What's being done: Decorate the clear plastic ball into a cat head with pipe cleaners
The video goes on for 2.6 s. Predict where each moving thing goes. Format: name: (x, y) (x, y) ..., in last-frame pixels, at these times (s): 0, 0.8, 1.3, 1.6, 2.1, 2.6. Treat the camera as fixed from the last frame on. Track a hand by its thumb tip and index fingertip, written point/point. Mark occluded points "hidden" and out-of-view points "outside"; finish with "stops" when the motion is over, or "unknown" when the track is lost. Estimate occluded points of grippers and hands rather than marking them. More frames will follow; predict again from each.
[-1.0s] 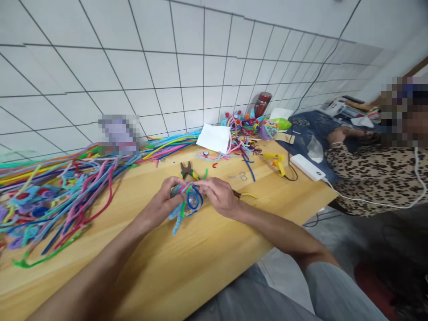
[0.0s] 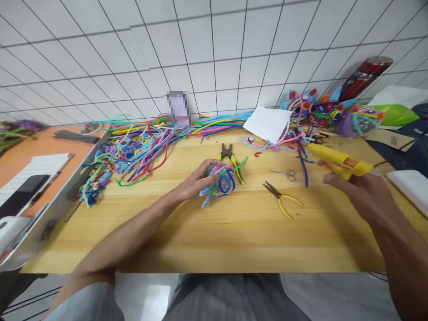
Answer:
yellow hot glue gun: (341, 162) (254, 185) (251, 186) (253, 183) stops
right hand: (314, 176)/(304, 173) (260, 190)/(244, 177) (256, 191)/(243, 183) (256, 188)/(248, 185) (255, 189)/(252, 188) (255, 189)/(254, 189)

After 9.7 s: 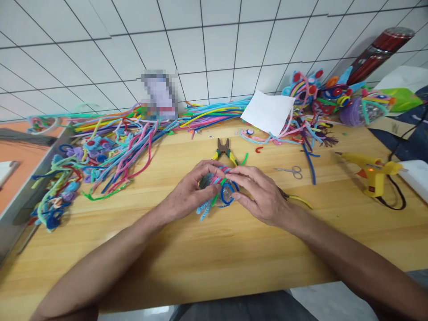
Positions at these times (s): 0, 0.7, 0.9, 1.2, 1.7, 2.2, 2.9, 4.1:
clear plastic ball decorated as a cat head: (219, 185) (219, 186) (219, 186) (218, 186) (225, 190) (225, 182) (223, 177) (227, 173)
left hand: (222, 185)/(225, 180) (221, 187)/(224, 185) (220, 187)/(224, 185) (221, 187)/(225, 185) (222, 181)/(229, 181) (203, 167)/(223, 160) (196, 183)/(214, 161) (218, 183)/(220, 157)
right hand: (233, 193)/(221, 176) (230, 194)/(224, 180) (231, 195)/(225, 177) (231, 198)/(225, 174) (228, 204)/(226, 169) (224, 196)/(227, 162) (228, 189)/(231, 162) (233, 176)/(237, 162)

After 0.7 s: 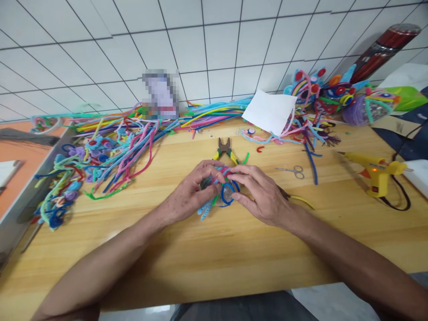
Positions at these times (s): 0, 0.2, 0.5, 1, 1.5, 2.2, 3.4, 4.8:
clear plastic ball decorated as a cat head: (220, 185) (220, 185) (219, 186) (226, 189) (226, 181) (224, 176) (228, 173) (225, 178)
left hand: (222, 187)/(225, 184) (221, 186)/(225, 185) (221, 187)/(226, 185) (222, 180)/(230, 181) (204, 167)/(224, 160) (197, 182)/(215, 160) (219, 182)/(221, 157) (213, 173)/(215, 153)
right hand: (231, 194)/(225, 179) (232, 195)/(226, 177) (231, 198)/(226, 174) (228, 204)/(227, 168) (225, 196)/(228, 161) (229, 188)/(232, 161) (234, 176)/(238, 161) (223, 187)/(233, 164)

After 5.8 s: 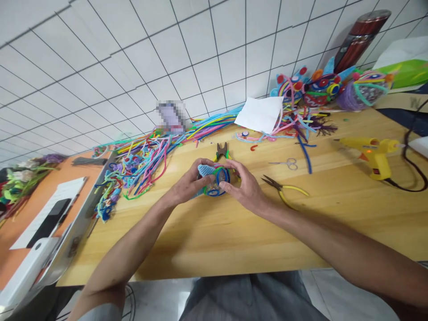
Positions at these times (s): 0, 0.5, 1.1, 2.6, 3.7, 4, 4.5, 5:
right hand: (219, 182)/(224, 161) (230, 169)/(228, 158) (229, 177)/(218, 166) (229, 177)/(219, 162) (230, 169)/(227, 171) (229, 166)/(231, 172) (228, 169)/(227, 170) (224, 168)/(225, 165)

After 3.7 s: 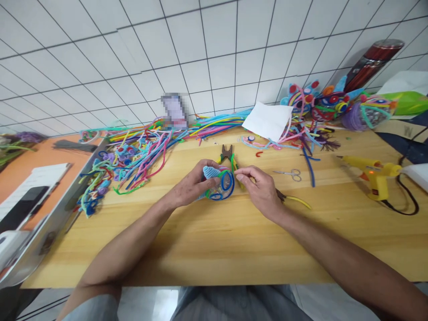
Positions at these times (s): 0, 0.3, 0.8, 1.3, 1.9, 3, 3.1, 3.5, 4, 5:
clear plastic ball decorated as a cat head: (219, 182) (219, 181) (219, 181) (219, 181) (218, 181) (218, 181) (218, 181) (219, 183) (218, 183) (225, 165)
left hand: (220, 179)/(218, 168) (220, 178)/(219, 169) (221, 179)/(219, 169) (221, 180)/(220, 170) (221, 179)/(219, 169) (218, 178)/(218, 169) (218, 178)/(218, 169) (220, 180)/(220, 170) (222, 180)/(226, 169) (226, 183)/(218, 157)
right hand: (237, 174)/(234, 175) (237, 171)/(237, 176) (235, 173)/(233, 174) (231, 172)/(231, 169) (237, 171)/(233, 170) (235, 178)/(225, 173) (236, 177)/(226, 171) (232, 183)/(223, 169) (221, 196)/(225, 172) (227, 176)/(238, 157)

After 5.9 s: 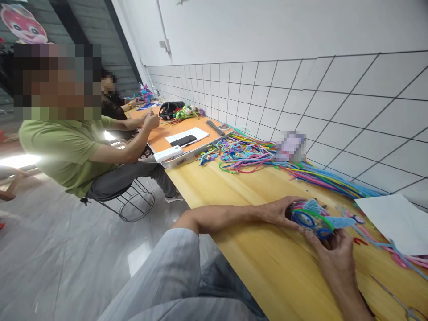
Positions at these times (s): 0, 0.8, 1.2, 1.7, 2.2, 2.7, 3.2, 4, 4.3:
clear plastic ball decorated as a cat head: (313, 218) (312, 206) (301, 177) (306, 179) (313, 206) (315, 219) (316, 221) (314, 220) (313, 216)
short green pipe cleaner: (326, 221) (326, 221) (307, 206) (386, 227) (381, 254) stops
left hand: (306, 241)/(309, 201) (318, 221)/(310, 195) (307, 185)/(294, 171) (308, 186)/(297, 174) (318, 224)/(310, 197) (316, 236)/(319, 207) (308, 236)/(313, 209) (305, 234)/(310, 201) (309, 232)/(317, 202)
right hand: (303, 228)/(320, 221) (406, 235)/(381, 231) (302, 216)/(310, 210) (371, 225)/(362, 227) (307, 237)/(318, 220) (309, 232)/(332, 221) (314, 239)/(332, 223) (313, 240)/(338, 224) (315, 237)/(343, 223)

